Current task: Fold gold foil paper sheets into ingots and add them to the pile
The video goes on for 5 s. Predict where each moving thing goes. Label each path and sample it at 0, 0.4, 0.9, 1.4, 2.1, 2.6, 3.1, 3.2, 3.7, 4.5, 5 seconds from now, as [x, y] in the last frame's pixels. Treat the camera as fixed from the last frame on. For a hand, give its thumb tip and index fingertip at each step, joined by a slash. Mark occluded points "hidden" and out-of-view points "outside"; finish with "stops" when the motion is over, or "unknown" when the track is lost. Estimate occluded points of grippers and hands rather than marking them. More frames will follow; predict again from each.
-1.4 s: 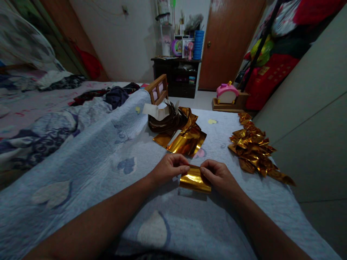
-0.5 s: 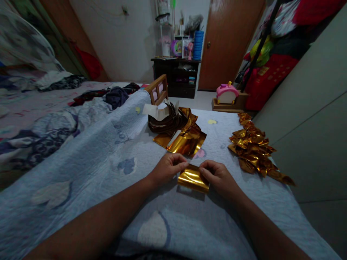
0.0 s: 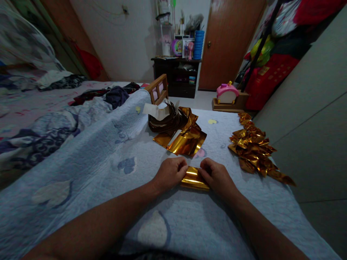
gold foil paper sheet: [194, 178] [194, 176] [190, 175] [188, 175] [189, 175] [190, 175] [187, 177] [187, 177] [187, 177] [191, 177] [193, 177]
left hand: [187, 167]/[186, 172] [185, 167]/[184, 169] [185, 167]/[184, 168] [184, 167]/[183, 168] [188, 172]/[189, 175] [192, 181]/[188, 174] [190, 189]/[188, 174] stops
right hand: [201, 170]/[202, 173] [203, 169]/[202, 169] [196, 171]/[192, 171] [190, 177]/[188, 177] [192, 177]/[188, 177] [193, 176]/[190, 179] [191, 177]/[188, 176] [190, 177]/[188, 176] [186, 181]/[186, 175] [197, 184]/[192, 164] [205, 185]/[196, 161]

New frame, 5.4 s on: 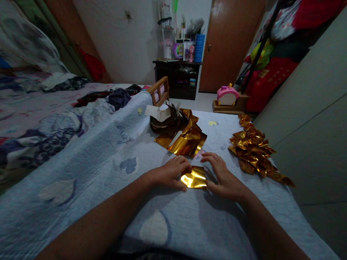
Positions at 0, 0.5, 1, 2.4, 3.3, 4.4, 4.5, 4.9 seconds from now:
left hand: [188, 193]/[191, 175] [188, 195]/[190, 176] [188, 183]/[196, 181] [189, 182]/[191, 182] [190, 180]/[190, 181] [185, 174]/[183, 178] stops
right hand: [208, 181]/[199, 164] [198, 188]/[192, 181] [197, 182]/[190, 180] [192, 181]/[189, 179] [194, 178]/[193, 180] [198, 174]/[197, 177] stops

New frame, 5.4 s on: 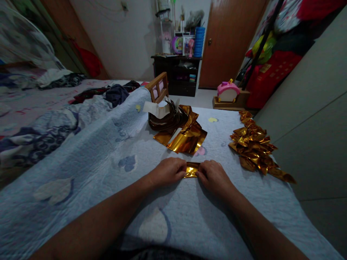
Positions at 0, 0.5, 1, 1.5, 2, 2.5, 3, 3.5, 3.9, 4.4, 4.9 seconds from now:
left hand: [184, 172]/[183, 175] [184, 173]/[183, 175] [184, 172]/[183, 174] [187, 173]/[187, 177] [188, 175]/[188, 176] [184, 176]/[182, 176] [183, 176]/[182, 176] [182, 176]/[181, 176] [184, 180]/[183, 175] [190, 171]/[188, 172] [187, 166]/[185, 168]
right hand: [198, 171]/[200, 175] [198, 171]/[199, 175] [198, 170]/[200, 174] [197, 170]/[197, 174] [194, 171]/[195, 173] [186, 172]/[194, 171] [193, 172]/[199, 168] [206, 169]/[206, 163] [193, 175]/[192, 176] [192, 171]/[190, 171] [199, 166]/[197, 168]

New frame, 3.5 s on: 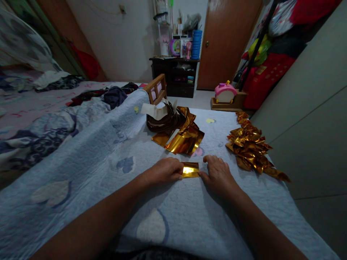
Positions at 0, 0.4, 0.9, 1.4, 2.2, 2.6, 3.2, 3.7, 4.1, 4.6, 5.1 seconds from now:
gold foil paper sheet: [189, 170] [187, 170] [189, 167] [191, 167] [194, 160] [195, 160] [196, 164] [191, 156] [190, 158] [192, 163] [193, 165]
left hand: [180, 176]/[178, 177] [182, 180]/[180, 175] [187, 171]/[185, 172] [185, 167]/[183, 169] [184, 161]/[183, 161] [185, 164]/[187, 165] [190, 170]/[192, 168] [196, 170]/[194, 167] [193, 161]/[193, 162] [193, 162]/[195, 159] [188, 159]/[183, 148]
right hand: [203, 169]/[203, 164] [191, 176]/[190, 176] [190, 171]/[187, 171] [196, 167]/[194, 169] [202, 163]/[205, 162] [200, 165]/[196, 161] [200, 167]/[200, 168] [193, 175]/[191, 168] [203, 164]/[206, 163] [201, 162]/[203, 165] [202, 159]/[203, 163]

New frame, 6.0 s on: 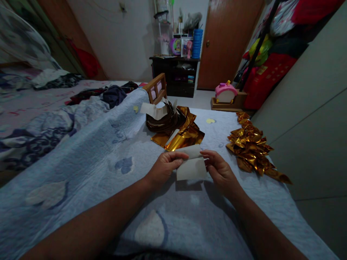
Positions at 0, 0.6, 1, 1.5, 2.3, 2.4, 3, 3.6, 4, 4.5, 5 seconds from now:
left hand: [187, 161]/[188, 158] [190, 165]/[191, 161] [191, 169]/[191, 160] [188, 163]/[193, 162] [191, 168]/[189, 166] [192, 168]/[189, 166] [192, 167]/[187, 165] [191, 166]/[184, 166] [190, 166]/[183, 158] [191, 166]/[183, 154] [190, 162]/[190, 160]
right hand: [204, 166]/[200, 154] [196, 174]/[195, 172] [196, 174]/[195, 170] [198, 165]/[202, 166] [198, 163]/[196, 163] [199, 162]/[197, 165] [199, 162]/[199, 167] [200, 163]/[201, 169] [199, 163]/[200, 169] [200, 162]/[199, 166] [201, 161]/[200, 164]

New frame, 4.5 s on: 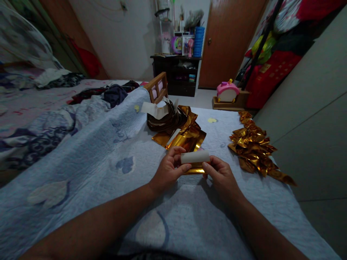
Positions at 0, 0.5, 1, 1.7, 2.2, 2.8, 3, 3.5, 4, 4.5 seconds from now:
gold foil paper sheet: [195, 162] [196, 161] [196, 160] [196, 161] [196, 162] [194, 165] [194, 166] [192, 169] [193, 171] [193, 174]
left hand: [193, 166]/[184, 154] [192, 162]/[191, 160] [191, 162]/[192, 160] [190, 163]/[191, 162] [191, 163]/[192, 162] [189, 166]/[189, 165] [189, 167]/[188, 167] [185, 170]/[186, 157] [185, 170]/[186, 171] [188, 174]/[190, 176]
right hand: [201, 163]/[200, 166] [203, 162]/[201, 164] [202, 162]/[202, 166] [201, 164]/[198, 162] [202, 162]/[198, 162] [200, 166]/[196, 164] [201, 168]/[197, 168] [200, 170]/[201, 158] [202, 170]/[200, 167] [197, 171]/[195, 175]

